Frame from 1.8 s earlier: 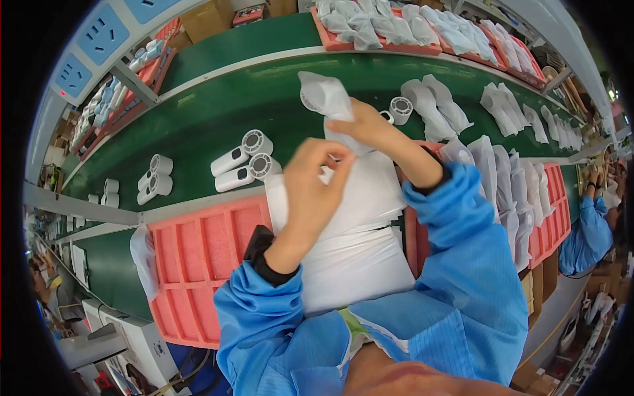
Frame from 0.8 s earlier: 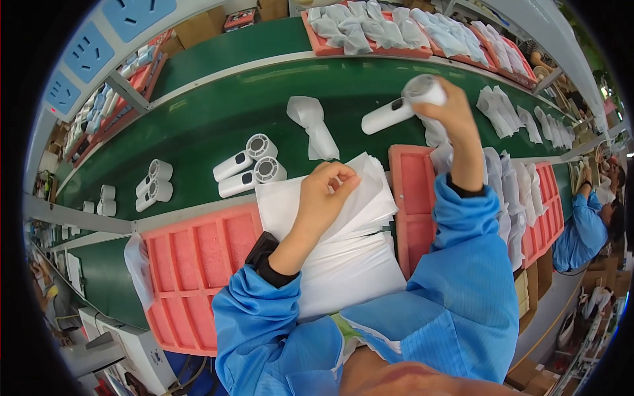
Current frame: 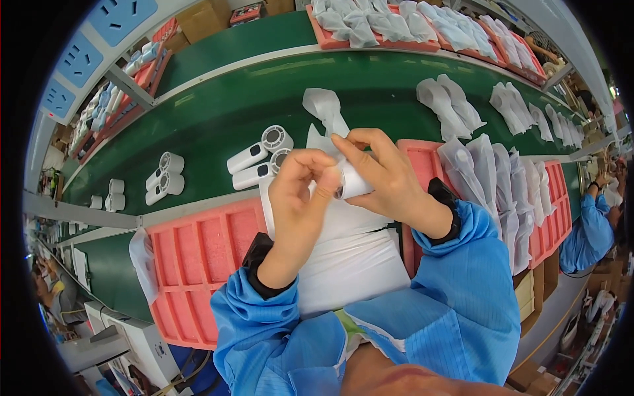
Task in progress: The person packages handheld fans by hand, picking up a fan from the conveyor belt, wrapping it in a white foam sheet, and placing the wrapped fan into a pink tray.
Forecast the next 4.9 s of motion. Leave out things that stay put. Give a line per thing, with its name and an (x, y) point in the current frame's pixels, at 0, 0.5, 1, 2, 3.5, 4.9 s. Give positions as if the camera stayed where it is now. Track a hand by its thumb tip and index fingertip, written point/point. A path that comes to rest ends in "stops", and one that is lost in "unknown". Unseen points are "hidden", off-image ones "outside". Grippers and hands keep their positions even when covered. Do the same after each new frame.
white handheld fan: (349, 176) (362, 145) (309, 151) (385, 81) (438, 106) (438, 106)
white handheld fan: (258, 173) (258, 173) (258, 173) (258, 173) (379, 137) (339, 157)
white foam sleeve: (325, 153) (353, 143) (310, 144) (385, 81) (438, 106) (438, 106)
white foam sleeve: hidden hidden hidden hidden (333, 158) (328, 138)
left hand: (331, 171)/(330, 160) (357, 194)/(372, 163) (330, 169)/(311, 132) (359, 172)/(352, 158) (323, 150)/(322, 152) (308, 164)/(301, 153)
right hand: (350, 186)/(336, 141) (353, 166)/(368, 119) (346, 177)/(363, 127) (393, 110)/(398, 99) (416, 164)/(383, 108) (340, 191)/(339, 128)

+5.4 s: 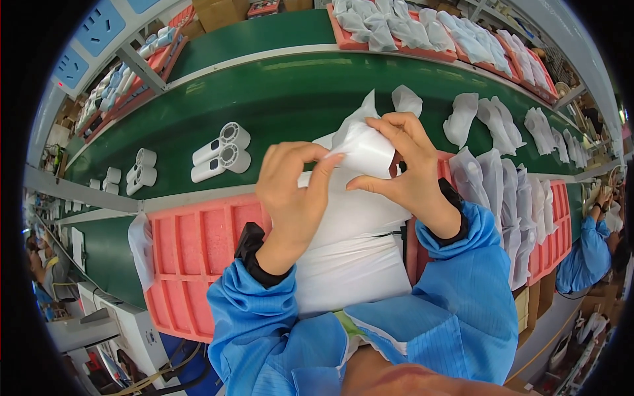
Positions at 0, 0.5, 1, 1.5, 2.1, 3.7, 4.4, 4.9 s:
white handheld fan: (365, 147) (375, 137) (345, 147) (352, 134) (312, 109) (373, 111) stops
white handheld fan: (393, 129) (393, 129) (393, 129) (393, 129) (393, 129) (407, 160) (367, 177) (381, 149)
white foam sleeve: (359, 139) (367, 134) (345, 147) (352, 134) (312, 109) (373, 111) stops
white foam sleeve: hidden hidden hidden hidden hidden (358, 160) (363, 173) (378, 154)
left hand: (339, 160)/(325, 154) (366, 187)/(370, 158) (353, 200)/(334, 148) (337, 167)/(324, 161) (385, 196)/(382, 184) (347, 160)/(347, 161) (370, 193)/(356, 153) (382, 210)/(400, 174)
right hand: (352, 188)/(367, 123) (357, 164)/(376, 113) (357, 190)/(353, 145) (361, 168)/(373, 140) (308, 133)/(328, 126) (401, 192)/(412, 129) (366, 187)/(365, 131) (370, 170)/(390, 116)

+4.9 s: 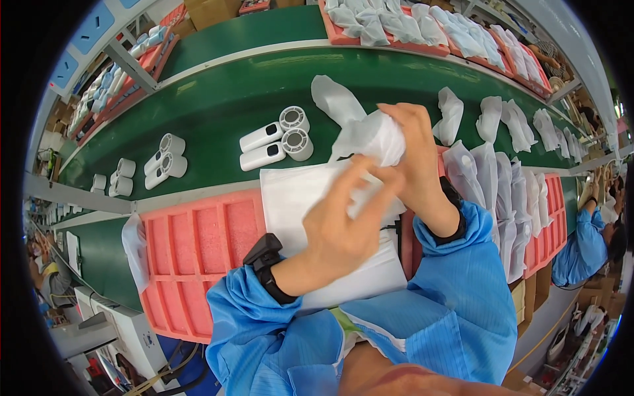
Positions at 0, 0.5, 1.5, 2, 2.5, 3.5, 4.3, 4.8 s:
white handheld fan: (372, 141) (344, 175) (378, 101) (427, 108) stops
white handheld fan: (275, 150) (275, 150) (275, 150) (297, 153) (387, 110) (323, 152) (326, 170) (330, 168)
white foam sleeve: (367, 141) (343, 178) (378, 101) (427, 108) stops
white foam sleeve: hidden hidden hidden hidden (349, 177) (336, 138) (334, 159) (337, 159)
left hand: (375, 204)/(392, 167) (355, 204)/(349, 156) (345, 156)/(337, 149) (379, 194)/(373, 185) (361, 168)/(353, 165) (358, 174)/(359, 172) (343, 155)/(327, 149) (340, 153)/(329, 148)
right hand: (362, 164)/(381, 109) (348, 188)/(349, 145) (389, 126)/(394, 112) (338, 154)/(333, 126) (428, 127)/(429, 90) (351, 165)/(355, 107) (347, 183)/(337, 141) (349, 182)/(340, 141)

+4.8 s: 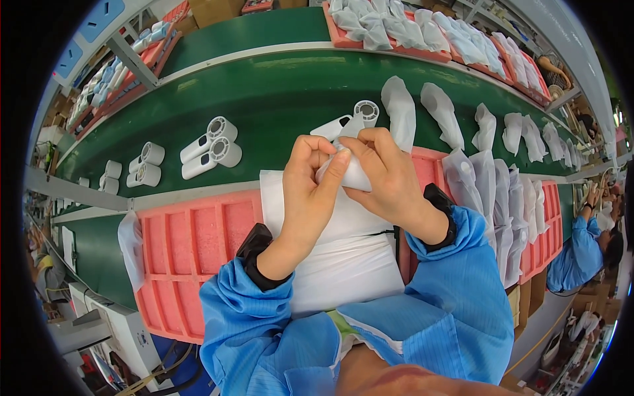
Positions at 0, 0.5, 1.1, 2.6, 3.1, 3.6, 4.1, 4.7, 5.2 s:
white handheld fan: (352, 168) (355, 165) (379, 143) (309, 111) (325, 115) stops
white handheld fan: (344, 122) (344, 122) (344, 122) (344, 122) (388, 127) (369, 122) (443, 121) (426, 148) (387, 158)
white foam sleeve: (349, 160) (354, 159) (378, 143) (309, 111) (325, 115) stops
white foam sleeve: hidden hidden hidden hidden hidden hidden (366, 176) (354, 158) (318, 127)
left hand: (345, 155)/(334, 150) (353, 158)/(343, 141) (369, 193)/(376, 166) (369, 183)/(366, 168) (375, 192)/(370, 184) (376, 193)/(372, 187) (359, 168)/(355, 167) (344, 153)/(341, 155) (322, 135)/(314, 125)
right hand: (352, 185)/(345, 144) (353, 181)/(351, 142) (354, 163)/(373, 120) (301, 125)/(320, 115) (400, 131)/(395, 104) (361, 133)/(367, 92) (448, 137)/(453, 95) (435, 165)/(442, 114) (397, 174)/(418, 131)

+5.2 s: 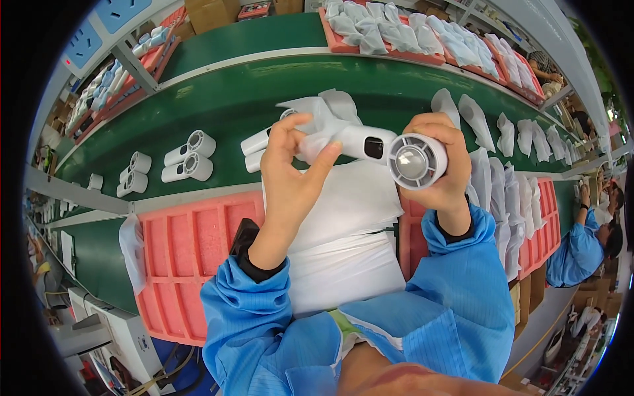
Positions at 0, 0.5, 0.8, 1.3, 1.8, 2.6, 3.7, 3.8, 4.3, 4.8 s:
white handheld fan: (386, 150) (348, 175) (353, 156) (336, 152) (349, 144) (404, 103) (418, 108) stops
white handheld fan: (255, 161) (255, 161) (255, 161) (255, 161) (255, 161) (255, 161) (367, 152) (369, 154) (351, 166) (358, 156)
white foam sleeve: (319, 129) (319, 143) (343, 149) (335, 147) (348, 145) (403, 103) (418, 108) stops
white foam sleeve: hidden hidden hidden hidden hidden hidden (328, 170) (325, 161) (326, 149) (350, 152)
left hand: (322, 136)/(315, 127) (350, 166)/(351, 155) (366, 192)/(383, 180) (352, 181)/(347, 140) (362, 173)/(348, 153) (380, 195)/(373, 184) (327, 138)/(327, 140) (317, 132)/(318, 135) (340, 154)/(335, 152) (370, 184)/(375, 169)
right hand: (395, 173)/(414, 131) (343, 185)/(348, 143) (352, 177)/(365, 119) (353, 187)/(363, 128) (350, 173)/(352, 142) (388, 129)/(396, 105) (379, 178)/(378, 129) (376, 176)/(379, 129) (350, 188)/(353, 135) (354, 173)/(358, 125)

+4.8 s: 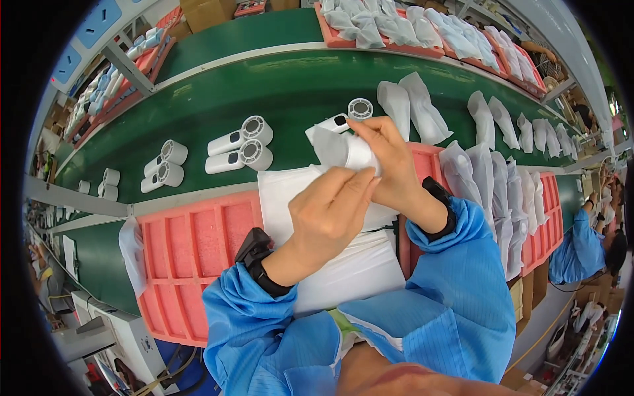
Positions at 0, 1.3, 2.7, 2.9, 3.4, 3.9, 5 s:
white handheld fan: (352, 153) (320, 153) (326, 110) stops
white handheld fan: (341, 120) (341, 120) (390, 113) (434, 124) (381, 149) (369, 163) (336, 158)
white foam sleeve: (342, 150) (319, 154) (326, 110) stops
white foam sleeve: hidden hidden (359, 179) (354, 174) (337, 167) (310, 152) (337, 154)
left hand: (365, 183)/(369, 167) (296, 130)/(283, 125) (355, 168)/(350, 166) (351, 162)/(347, 162) (330, 145)/(329, 147) (329, 146)/(321, 145) (355, 190)/(344, 142)
right hand: (350, 170)/(352, 121) (343, 177)/(333, 147) (394, 125)/(405, 91) (452, 135)/(454, 92) (387, 172)/(393, 125) (375, 183)/(386, 134) (349, 187)/(352, 137)

